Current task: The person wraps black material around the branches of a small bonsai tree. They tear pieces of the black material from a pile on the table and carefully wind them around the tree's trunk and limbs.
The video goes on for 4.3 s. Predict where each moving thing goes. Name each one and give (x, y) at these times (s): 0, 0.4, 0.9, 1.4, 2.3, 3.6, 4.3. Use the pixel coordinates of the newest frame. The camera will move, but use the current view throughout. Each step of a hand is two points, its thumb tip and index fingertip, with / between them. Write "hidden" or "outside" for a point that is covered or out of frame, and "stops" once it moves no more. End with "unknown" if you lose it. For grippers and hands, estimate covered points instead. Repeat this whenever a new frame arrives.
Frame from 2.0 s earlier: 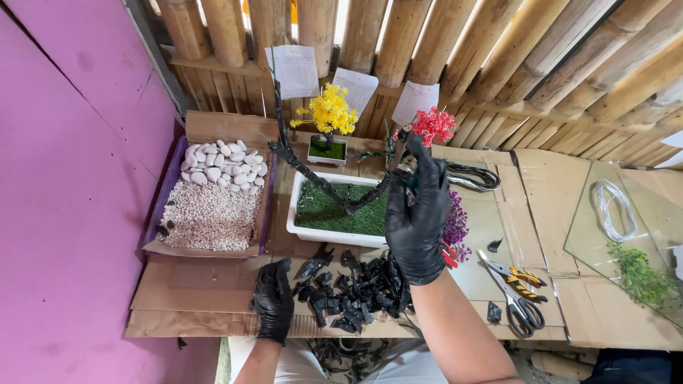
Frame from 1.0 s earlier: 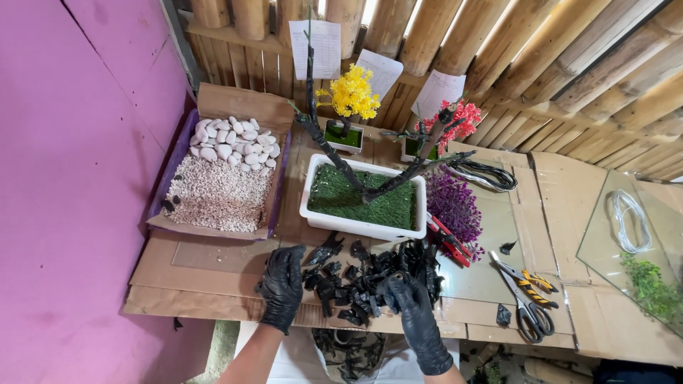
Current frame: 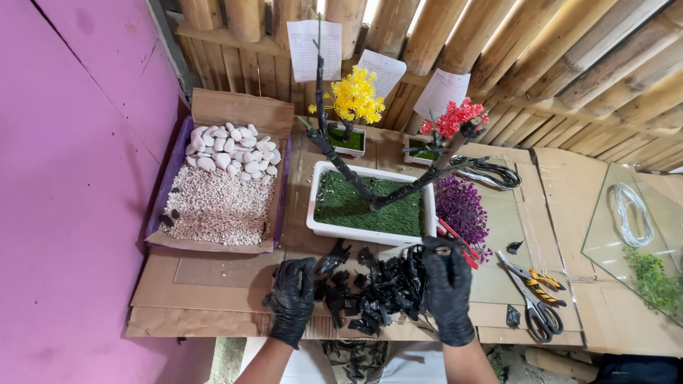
blue lighter: (443, 256) (455, 263) (491, 188) (476, 171) (482, 182) (475, 286) (479, 285)
right hand: (431, 254)/(428, 241) (437, 254)/(437, 246) (468, 172)/(481, 172) (455, 161)/(462, 182) (461, 184)/(514, 142) (469, 291)/(482, 270) (472, 287)/(483, 269)

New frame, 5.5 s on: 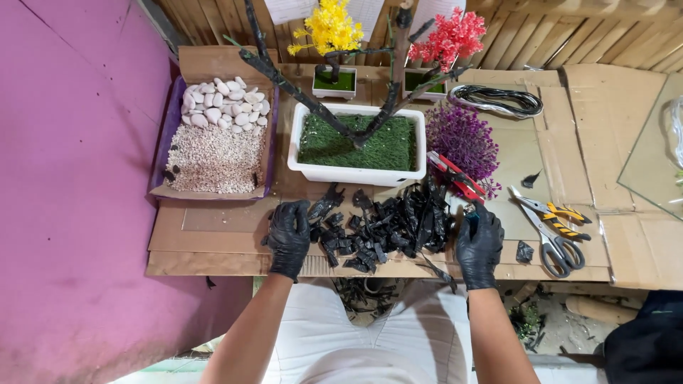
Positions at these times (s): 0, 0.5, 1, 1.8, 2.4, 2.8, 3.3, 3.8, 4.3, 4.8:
left hand: (302, 206)/(304, 202) (305, 209)/(305, 203) (302, 208)/(309, 205) (303, 209)/(310, 205) (302, 211)/(309, 205) (300, 208)/(306, 204) (293, 199)/(297, 186) (313, 210)/(323, 181) (300, 204)/(306, 174) (359, 204)/(351, 194)
right hand: (465, 222)/(474, 203) (464, 220)/(474, 203) (469, 220)/(473, 200) (468, 224)/(476, 202) (467, 222)/(475, 201) (462, 220)/(473, 202) (386, 228)/(412, 180) (358, 230)/(351, 218) (353, 216)/(353, 212) (357, 206)/(357, 189)

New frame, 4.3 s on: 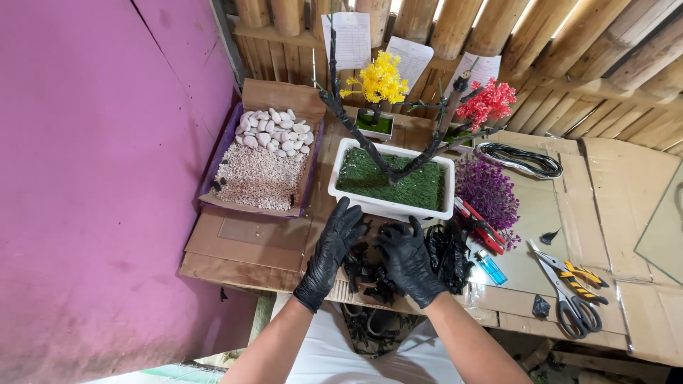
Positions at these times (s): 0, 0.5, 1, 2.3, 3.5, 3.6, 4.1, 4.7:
left hand: (338, 225)/(344, 200) (390, 233)/(385, 222) (382, 227)/(379, 220) (380, 228)/(372, 220) (381, 227)/(375, 223) (381, 229)/(376, 225) (385, 240)/(387, 225) (373, 215)/(374, 214)
right hand: (377, 246)/(377, 242) (391, 233)/(394, 217) (393, 245)/(403, 213) (399, 233)/(401, 220) (391, 234)/(400, 220) (399, 226)/(402, 220) (405, 221)/(409, 220) (424, 217)/(425, 217)

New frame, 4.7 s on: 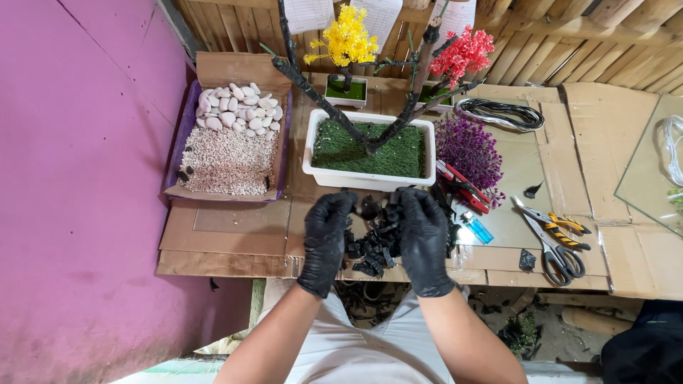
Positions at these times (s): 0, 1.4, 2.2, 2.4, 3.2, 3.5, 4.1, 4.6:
left hand: (352, 193)/(353, 192) (218, 194)/(218, 184) (354, 206)/(355, 200) (372, 213)/(371, 197) (373, 200)/(373, 193) (374, 198)/(372, 193) (386, 213)/(377, 198) (378, 210)/(379, 204)
right hand: (406, 189)/(406, 190) (546, 212)/(544, 206) (391, 217)/(387, 201) (386, 209)/(387, 199) (391, 207)/(385, 199) (385, 210)/(387, 200) (387, 209)/(386, 198) (386, 212)/(383, 204)

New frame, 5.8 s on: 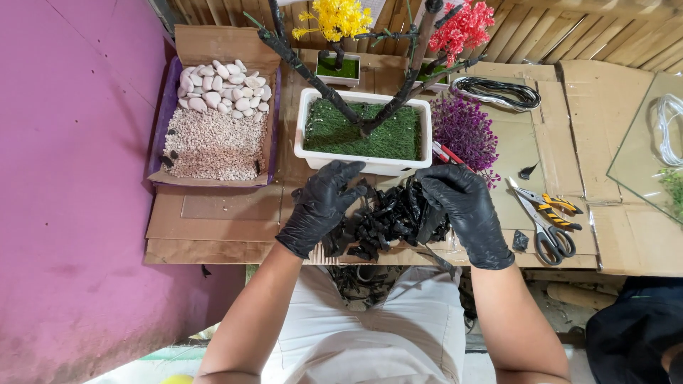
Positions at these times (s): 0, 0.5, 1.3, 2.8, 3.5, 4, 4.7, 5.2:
long black plastic strip: (403, 178) (397, 195) (388, 208) (422, 105) (417, 65) (420, 72) (429, 80) (441, 76)
left hand: (365, 181)/(359, 158) (403, 204)/(397, 181) (379, 200)/(373, 194) (408, 84)/(404, 80) (403, 50)/(395, 43) (414, 56)/(408, 47) (412, 64)/(406, 57) (419, 66)/(408, 55)
right hand: (417, 187)/(417, 175) (390, 209)/(395, 179) (396, 215)/(397, 210) (434, 116)/(441, 105) (430, 61)/(433, 55) (433, 83)/(435, 78) (453, 95)/(457, 88) (473, 83)/(474, 73)

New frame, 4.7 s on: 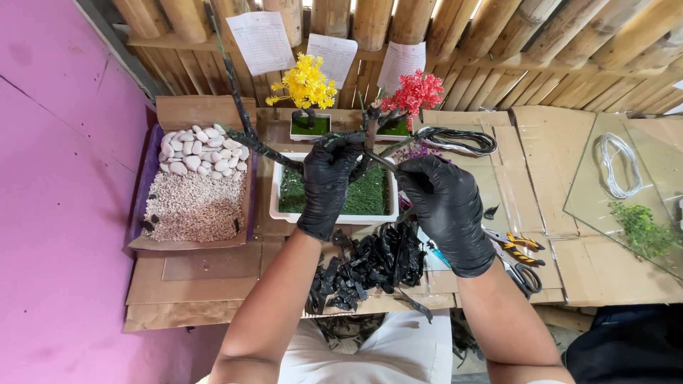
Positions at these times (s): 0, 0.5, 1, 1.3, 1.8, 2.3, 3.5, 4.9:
long black plastic strip: (381, 160) (390, 156) (390, 146) (386, 140) (379, 122) (379, 119) (368, 129) (366, 133)
left hand: (366, 143)/(360, 138) (371, 146)/(362, 137) (359, 142)/(350, 126) (360, 150)/(366, 138) (363, 141)/(363, 126) (357, 135)/(362, 121) (362, 136)/(339, 111) (362, 132)/(338, 108)
right hand: (400, 175)/(403, 169) (417, 164)/(416, 156) (416, 137)/(414, 134) (404, 125)/(402, 120) (374, 118)/(372, 116) (357, 104)/(356, 101) (364, 111)/(358, 107) (409, 131)/(412, 121)

